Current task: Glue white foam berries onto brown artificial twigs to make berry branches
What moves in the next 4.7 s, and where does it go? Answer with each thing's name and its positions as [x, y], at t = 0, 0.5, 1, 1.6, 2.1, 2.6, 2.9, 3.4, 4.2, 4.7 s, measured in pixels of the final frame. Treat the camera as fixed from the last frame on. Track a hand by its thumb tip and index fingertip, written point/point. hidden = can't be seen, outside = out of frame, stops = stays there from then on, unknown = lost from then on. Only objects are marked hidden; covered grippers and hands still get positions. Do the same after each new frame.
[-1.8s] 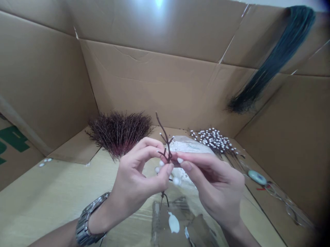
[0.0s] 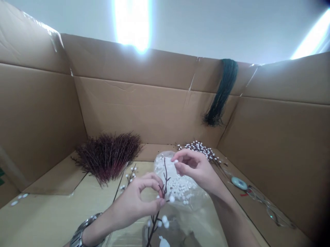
brown artificial twig: [160, 204] [166, 196] [164, 177] [159, 174] [148, 177] [143, 180] [144, 180] [143, 179] [141, 178] [140, 178]
white foam berry: [172, 199] [170, 208] [158, 189] [147, 173] [140, 171] [136, 170] [137, 171] [136, 169] stops
white foam berry: [176, 162] [183, 154] [185, 162] [183, 154] [168, 151] [157, 163] [158, 164] [157, 163] [155, 164] [154, 164]
left hand: [166, 202]/[162, 203] [172, 212]/[156, 214] unknown
right hand: [174, 165]/[172, 164] [182, 160]/[179, 153] [185, 165]/[183, 160] [181, 154]/[181, 152] [170, 152]/[166, 149] [158, 162]/[151, 160] [158, 164]/[150, 161] [158, 164]/[150, 155] [156, 163]/[148, 159] [155, 163]/[148, 155]

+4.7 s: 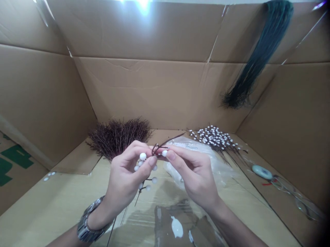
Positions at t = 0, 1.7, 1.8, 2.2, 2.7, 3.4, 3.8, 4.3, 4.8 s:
brown artificial twig: [148, 169] [155, 182] [154, 181] [157, 168] [158, 173] [159, 176] [159, 175] [159, 176] [158, 172]
white foam berry: [143, 156] [157, 162] [156, 162] [152, 168] [156, 175] [158, 177] [158, 176] [158, 177] [155, 166]
white foam berry: [165, 154] [174, 160] [174, 159] [169, 156] hidden hidden hidden hidden hidden
white foam berry: hidden hidden hidden [193, 164] [174, 167] [174, 170] [174, 170] [174, 171] [172, 161]
left hand: [156, 156]/[159, 159] [165, 163]/[159, 170] [165, 163]/[160, 169] [158, 164]/[155, 170] [159, 169]/[158, 174] [161, 172]/[161, 177] [161, 173]/[161, 177] [162, 174]/[162, 179] [161, 166]/[159, 172]

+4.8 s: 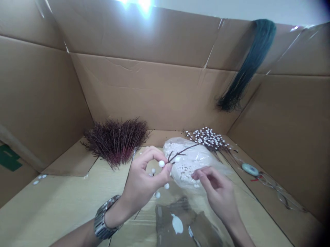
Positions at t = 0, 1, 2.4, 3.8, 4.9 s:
brown artificial twig: [164, 169] [170, 188] [173, 182] [183, 181] [183, 178]
white foam berry: [161, 164] [167, 164] [169, 167] hidden hidden
white foam berry: [177, 159] [177, 164] [181, 167] hidden hidden
white foam berry: hidden hidden [226, 153] [202, 147] [204, 153]
left hand: [167, 164]/[166, 170] [178, 169]/[174, 173] [180, 168]/[173, 175] [187, 175]/[184, 178] [177, 172]/[181, 173]
right hand: [199, 172]/[198, 181] [188, 166]/[190, 171] [224, 154]/[220, 154] [200, 155]/[200, 144] [202, 165]/[203, 150]

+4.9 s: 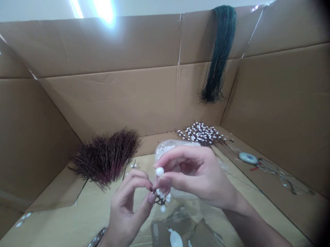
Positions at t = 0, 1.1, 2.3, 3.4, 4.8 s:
brown artificial twig: [159, 196] [146, 207] [141, 221] [140, 222] [141, 216]
white foam berry: [160, 172] [151, 183] [143, 194] [143, 192] [140, 190]
left hand: [153, 189]/[156, 190] [148, 195]/[147, 199] [149, 210]/[143, 214] [149, 210]/[143, 215] [143, 207]/[141, 213]
right hand: [158, 188]/[156, 169] [152, 187]/[143, 189] [144, 196]/[128, 202] [141, 193]/[129, 202] [141, 193]/[124, 195]

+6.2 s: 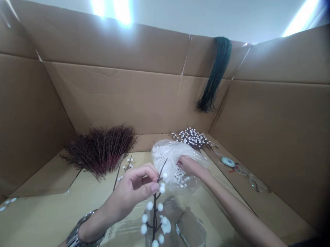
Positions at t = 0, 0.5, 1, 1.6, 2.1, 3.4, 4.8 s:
brown artificial twig: [155, 204] [155, 204] [153, 214] [156, 213] [156, 211] [154, 217] [152, 215]
white foam berry: [165, 176] [165, 179] [169, 190] [169, 185] [169, 184] hidden hidden
white foam berry: hidden [186, 178] [171, 185] [185, 169] [189, 169] [167, 192] [162, 186]
left hand: [162, 186]/[155, 191] [162, 190]/[156, 194] [164, 202]/[159, 205] [163, 194]/[158, 198] [163, 194]/[158, 198] [167, 203]/[162, 205] [166, 196]/[164, 200]
right hand: [178, 161]/[180, 168] [187, 183]/[181, 178] [174, 188]/[165, 183] [185, 168]/[183, 170] [189, 167]/[186, 168] [169, 196]/[159, 191] [165, 189]/[158, 182]

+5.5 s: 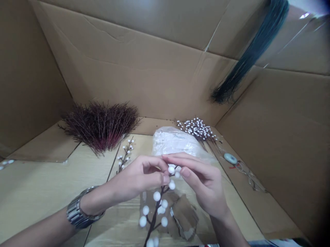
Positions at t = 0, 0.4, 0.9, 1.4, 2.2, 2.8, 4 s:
brown artificial twig: [158, 203] [158, 206] [158, 206] [157, 207] [158, 207] [157, 207] [157, 219]
white foam berry: [172, 169] [172, 170] [173, 171] [173, 172] [174, 172] [175, 174] [87, 148]
left hand: [175, 181]/[168, 182] [173, 180]/[170, 183] [172, 181]/[168, 185] [174, 182]/[168, 187] [171, 181]/[170, 182] [172, 183]/[171, 183] [176, 185]/[175, 187]
right hand: [178, 170]/[169, 161] [175, 172]/[166, 166] [172, 172]/[170, 169] [172, 176]/[173, 171] [176, 172]/[171, 164] [177, 177]/[168, 169] [88, 146]/[86, 149]

